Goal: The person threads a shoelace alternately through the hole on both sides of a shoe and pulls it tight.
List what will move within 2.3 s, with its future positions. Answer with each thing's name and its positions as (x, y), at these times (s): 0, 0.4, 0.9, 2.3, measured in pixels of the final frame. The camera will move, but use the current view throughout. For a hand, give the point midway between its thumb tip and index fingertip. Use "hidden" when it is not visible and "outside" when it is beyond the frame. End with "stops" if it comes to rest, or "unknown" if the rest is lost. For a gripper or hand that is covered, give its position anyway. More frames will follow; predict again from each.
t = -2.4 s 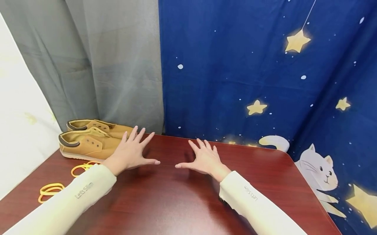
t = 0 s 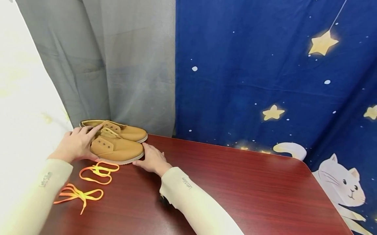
tan leather shoe: (110, 149) (110, 148) (110, 148) (161, 155)
left hand: (97, 143) (92, 145) (89, 151) (140, 153)
right hand: (134, 153) (131, 152) (130, 150) (181, 158)

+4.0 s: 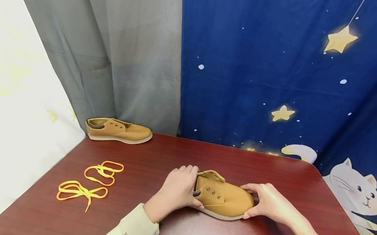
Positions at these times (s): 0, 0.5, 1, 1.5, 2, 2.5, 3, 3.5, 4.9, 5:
orange-yellow shoelace: (104, 172) (104, 172) (104, 172) (104, 172) (112, 173) (120, 174) (139, 171) (163, 168) (196, 221) (196, 223)
left hand: (196, 192) (198, 178) (173, 165) (115, 167) unknown
right hand: (237, 204) (237, 203) (236, 204) (236, 204) (237, 203) (237, 203) (237, 203) (235, 199) (206, 224) (207, 226)

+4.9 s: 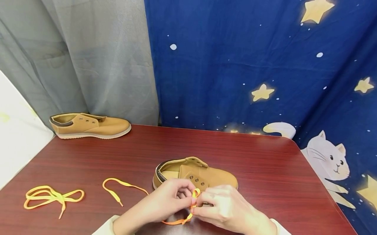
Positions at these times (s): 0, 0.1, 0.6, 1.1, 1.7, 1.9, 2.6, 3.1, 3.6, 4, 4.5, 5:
tan leather shoe: (196, 176) (196, 176) (196, 176) (199, 179) (198, 182) (198, 183) (197, 181) (197, 181) (197, 182) (196, 186) stops
orange-yellow shoelace: (167, 223) (168, 223) (171, 227) (174, 227) (190, 233) (191, 234) (198, 230) (196, 230) (199, 228) (196, 220) (198, 217) (197, 216)
left hand: (192, 202) (192, 201) (191, 181) (196, 180) (195, 178) (192, 176) (198, 187) (199, 186) (199, 182) (201, 176) (202, 173) (203, 172)
right hand: (188, 214) (190, 215) (201, 206) (203, 196) (201, 197) (200, 195) (198, 194) (198, 193) (198, 194) (200, 191) (201, 185) (201, 187)

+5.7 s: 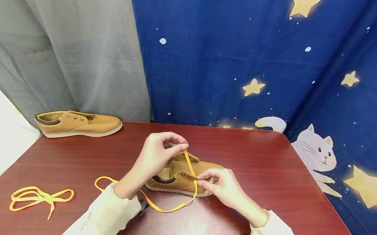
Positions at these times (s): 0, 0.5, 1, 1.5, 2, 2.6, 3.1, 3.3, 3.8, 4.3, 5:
orange-yellow shoelace: (192, 198) (194, 188) (195, 182) (194, 175) (192, 173) (191, 175) (193, 182) stops
left hand: (184, 146) (185, 134) (171, 108) (155, 80) (165, 103) (188, 152) (191, 167) (189, 167) (187, 168) (186, 168) (189, 166)
right hand: (193, 183) (194, 183) (194, 183) (193, 183) (193, 183) (196, 164) (192, 160) stops

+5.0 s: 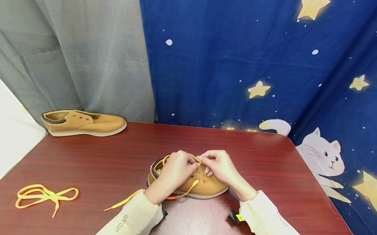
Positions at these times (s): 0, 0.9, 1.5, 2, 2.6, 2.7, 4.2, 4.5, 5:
orange-yellow shoelace: (195, 182) (195, 182) (195, 182) (195, 182) (195, 180) (195, 180) (196, 169) stops
left hand: (193, 168) (185, 156) (185, 156) (185, 156) (185, 156) (185, 156) (184, 157) (184, 154) (185, 167)
right hand: (195, 160) (199, 148) (196, 151) (195, 152) (200, 134) (201, 130) (223, 97) (215, 120) (204, 155)

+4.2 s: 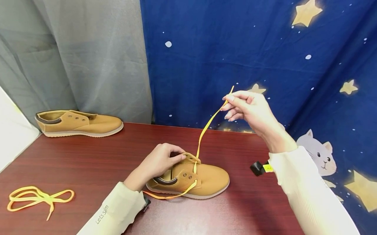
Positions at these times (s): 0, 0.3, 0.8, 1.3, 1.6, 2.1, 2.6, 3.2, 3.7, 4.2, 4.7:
orange-yellow shoelace: (195, 170) (195, 169) (195, 169) (195, 171) (195, 169) (196, 169) (195, 169) (197, 177) stops
left hand: (182, 158) (182, 155) (183, 167) (184, 173) (184, 174) (181, 178) (186, 175) (187, 171) (187, 166) (190, 170) (187, 165)
right hand: (221, 99) (213, 121) (202, 156) (190, 174) (188, 178) (187, 180) (186, 183) (204, 173) (201, 179) (197, 180) (197, 181)

